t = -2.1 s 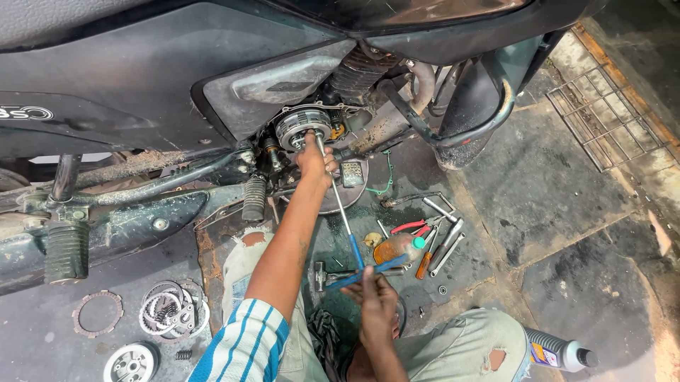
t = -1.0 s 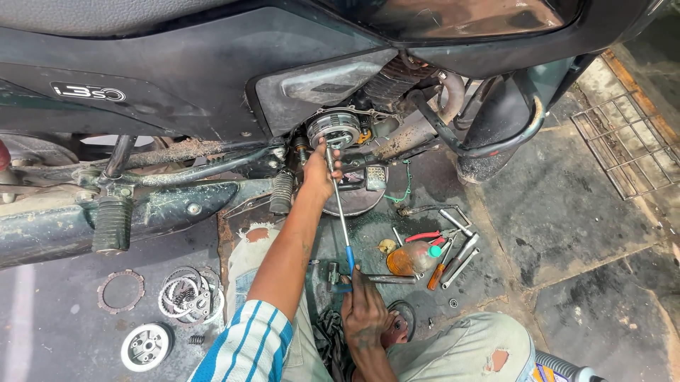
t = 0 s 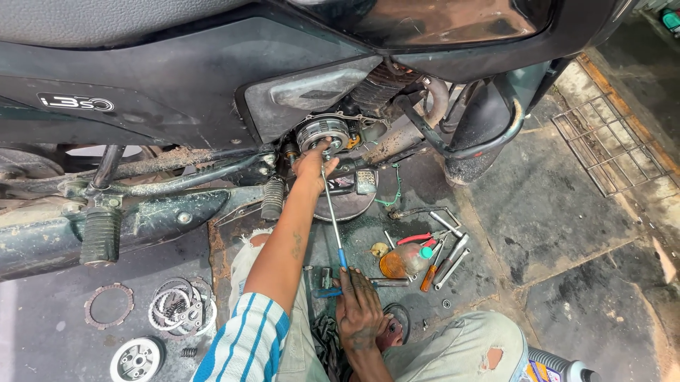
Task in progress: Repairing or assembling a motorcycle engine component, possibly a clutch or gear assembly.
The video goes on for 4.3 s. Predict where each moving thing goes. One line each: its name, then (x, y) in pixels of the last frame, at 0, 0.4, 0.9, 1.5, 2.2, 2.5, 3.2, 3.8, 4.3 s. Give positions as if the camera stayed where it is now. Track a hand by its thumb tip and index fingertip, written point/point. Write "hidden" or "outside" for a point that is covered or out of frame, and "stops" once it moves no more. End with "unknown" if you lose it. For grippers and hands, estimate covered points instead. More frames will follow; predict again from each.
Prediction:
blue T-handle socket wrench: (336, 228) (337, 228) (345, 226) (349, 227) (351, 223) (349, 231) (345, 229) stops
left hand: (328, 138)/(320, 148) (332, 140)/(319, 148) (330, 160)/(321, 150) stops
right hand: (342, 287)/(345, 267) (341, 285)/(347, 267) (353, 272)/(359, 257) (364, 284)/(395, 272) (369, 289)/(391, 283) (364, 279)/(371, 274) (367, 283)/(365, 282) (360, 281)/(366, 279) (363, 281)/(360, 287)

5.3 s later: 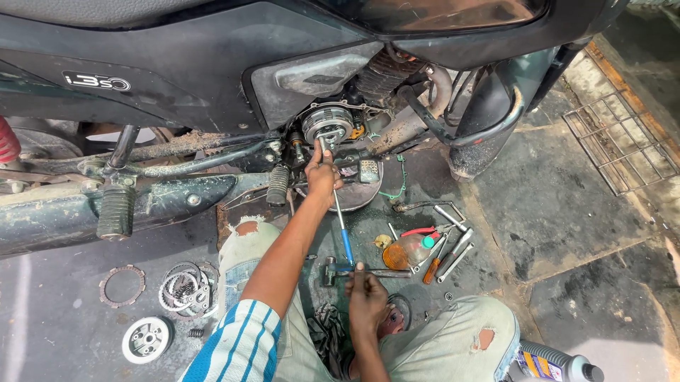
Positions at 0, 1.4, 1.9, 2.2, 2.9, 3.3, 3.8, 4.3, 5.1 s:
left hand: (329, 154)/(319, 140) (330, 155)/(321, 143) (328, 152)/(318, 140) (329, 152)/(319, 140) (337, 163)/(329, 150) (336, 165)/(329, 151) (334, 155)/(325, 148) (329, 154)/(328, 147) (333, 157)/(337, 153)
right hand: (360, 271)/(356, 277) (353, 270)/(366, 265) (354, 267)/(359, 265) (363, 267)/(358, 276) (361, 272)/(355, 281) (359, 277)/(366, 262) (374, 269)/(367, 273) (368, 271)/(356, 277) (375, 272)/(360, 279)

